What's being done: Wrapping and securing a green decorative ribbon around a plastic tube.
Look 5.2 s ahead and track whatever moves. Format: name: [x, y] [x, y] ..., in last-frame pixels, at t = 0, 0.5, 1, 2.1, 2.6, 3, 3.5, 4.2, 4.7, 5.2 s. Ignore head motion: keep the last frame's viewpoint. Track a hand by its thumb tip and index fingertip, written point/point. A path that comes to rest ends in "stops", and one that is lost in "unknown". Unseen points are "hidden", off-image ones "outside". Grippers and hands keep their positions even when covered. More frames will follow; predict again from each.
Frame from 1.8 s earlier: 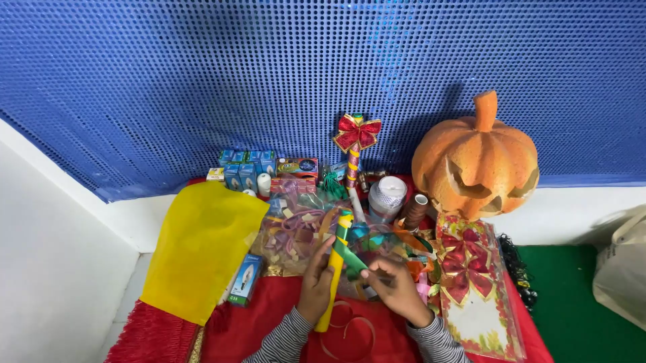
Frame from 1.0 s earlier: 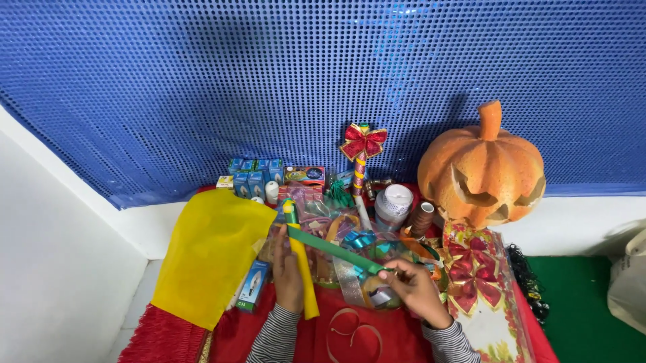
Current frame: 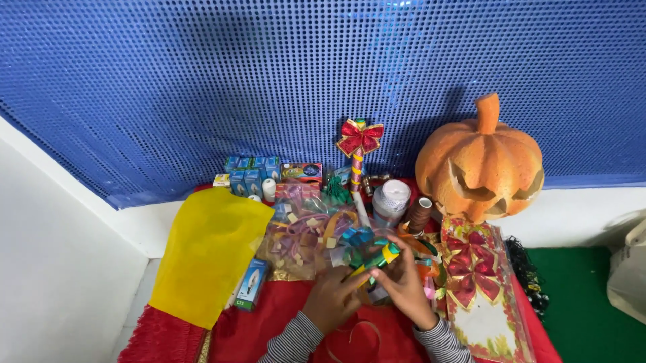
yellow plastic tube: [361, 270] [354, 271] [348, 271] [346, 289] [346, 290] [345, 290] [346, 290] stops
left hand: [355, 298]/[369, 267] [346, 289]/[361, 256] [343, 284]/[352, 248] [354, 283]/[352, 257] [353, 279]/[356, 259] [355, 285]/[354, 255] [357, 283]/[348, 261] [359, 286]/[357, 262] [358, 286]/[351, 257] [359, 285]/[356, 269]
right hand: [371, 272]/[385, 235] [369, 273]/[369, 268] [367, 277]/[378, 284] [367, 275]/[364, 268] stops

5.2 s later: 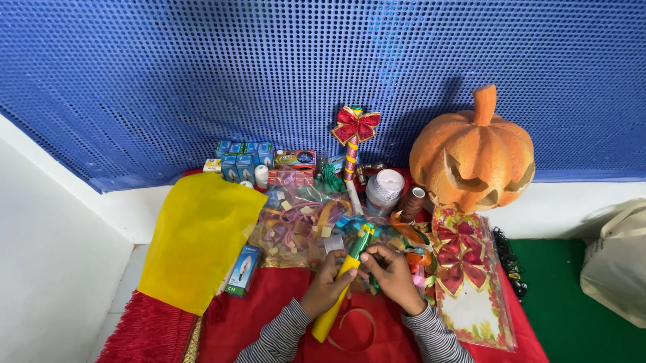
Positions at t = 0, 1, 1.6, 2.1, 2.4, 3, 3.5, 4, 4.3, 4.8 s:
yellow plastic tube: [343, 279] [344, 278] [344, 274] [339, 270] [336, 270] [324, 261] [322, 261] [317, 258] stops
shiny green ribbon: [360, 250] [362, 249] [361, 248] [354, 245] [351, 247] [338, 243] [336, 243] [333, 240] stops
left hand: [354, 272]/[350, 256] [351, 270]/[350, 244] [350, 270]/[349, 248] [346, 265]/[348, 246] [343, 261]/[344, 241] [327, 248]/[324, 230] [326, 248]/[321, 230] [318, 243]/[314, 228] stops

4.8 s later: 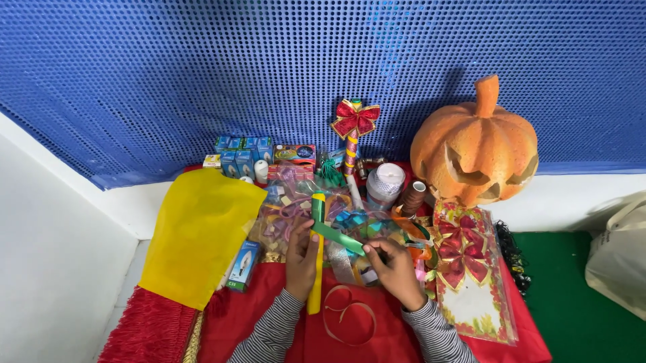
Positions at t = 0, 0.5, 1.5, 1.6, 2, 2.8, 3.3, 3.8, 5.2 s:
yellow plastic tube: [317, 254] [346, 269] [346, 274] [346, 273] [350, 273] [349, 272] [353, 268] [352, 261] [347, 265]
shiny green ribbon: [333, 235] [365, 255] [365, 248] [364, 248] [367, 248] [366, 248] [368, 245] [371, 243] [361, 243]
left hand: [317, 238]/[313, 222] [353, 270]/[361, 252] [350, 268]/[356, 246] [351, 268]/[353, 243] [354, 269]/[349, 238] [353, 267]/[350, 239] [360, 280]/[349, 238] [354, 271]/[346, 235] [346, 261]/[344, 235]
right hand: [365, 250]/[365, 249] [396, 257]/[382, 245] [361, 260]/[358, 248] [361, 260]/[358, 248] [364, 259]/[362, 253] [363, 259]/[364, 255] [364, 255]/[368, 252] [365, 257]/[368, 245] [363, 258]/[362, 253]

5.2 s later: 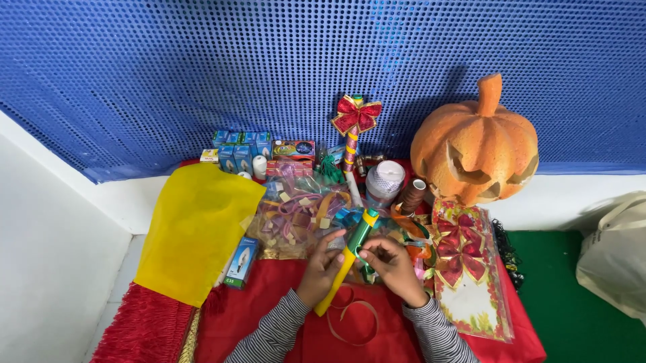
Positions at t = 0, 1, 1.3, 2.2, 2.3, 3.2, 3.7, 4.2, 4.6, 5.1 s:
left hand: [344, 259]/[343, 232] [342, 256]/[342, 234] [344, 258]/[346, 236] [347, 261]/[351, 234] [344, 259]/[343, 230] [338, 251]/[339, 231] [336, 249]/[339, 232] [336, 249]/[341, 233] [340, 253]/[347, 236] [346, 258]/[344, 237]

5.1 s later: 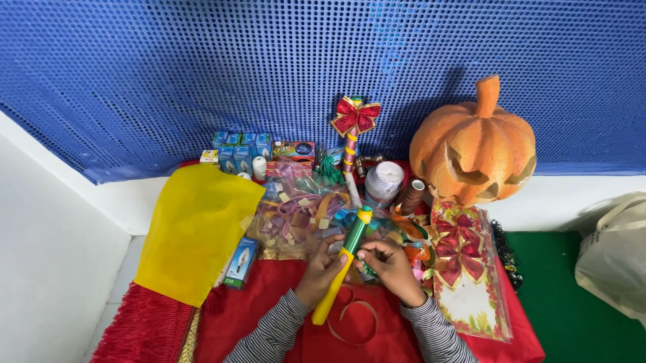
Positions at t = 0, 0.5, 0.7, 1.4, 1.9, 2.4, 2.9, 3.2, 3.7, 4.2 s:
left hand: [346, 259]/[344, 238] [344, 257]/[344, 239] [344, 256]/[344, 239] [348, 264]/[349, 242] [354, 273]/[351, 239] [352, 268]/[343, 234] [345, 262]/[342, 235] stops

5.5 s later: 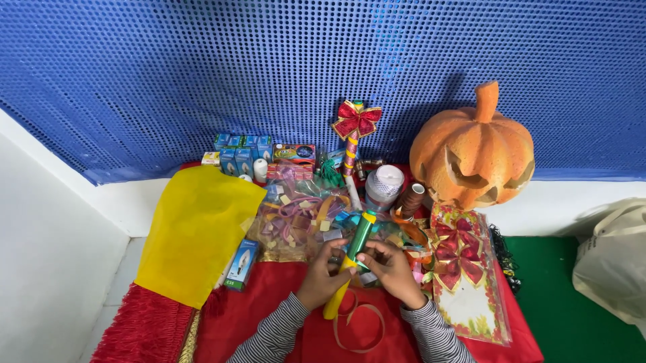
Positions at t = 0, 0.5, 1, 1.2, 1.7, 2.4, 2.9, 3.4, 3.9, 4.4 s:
left hand: [353, 273]/[346, 241] [352, 272]/[345, 242] [349, 267]/[345, 241] [346, 265]/[341, 239] [343, 264]/[338, 236] [344, 264]/[340, 239] [343, 264]/[345, 242] [354, 270]/[347, 243] stops

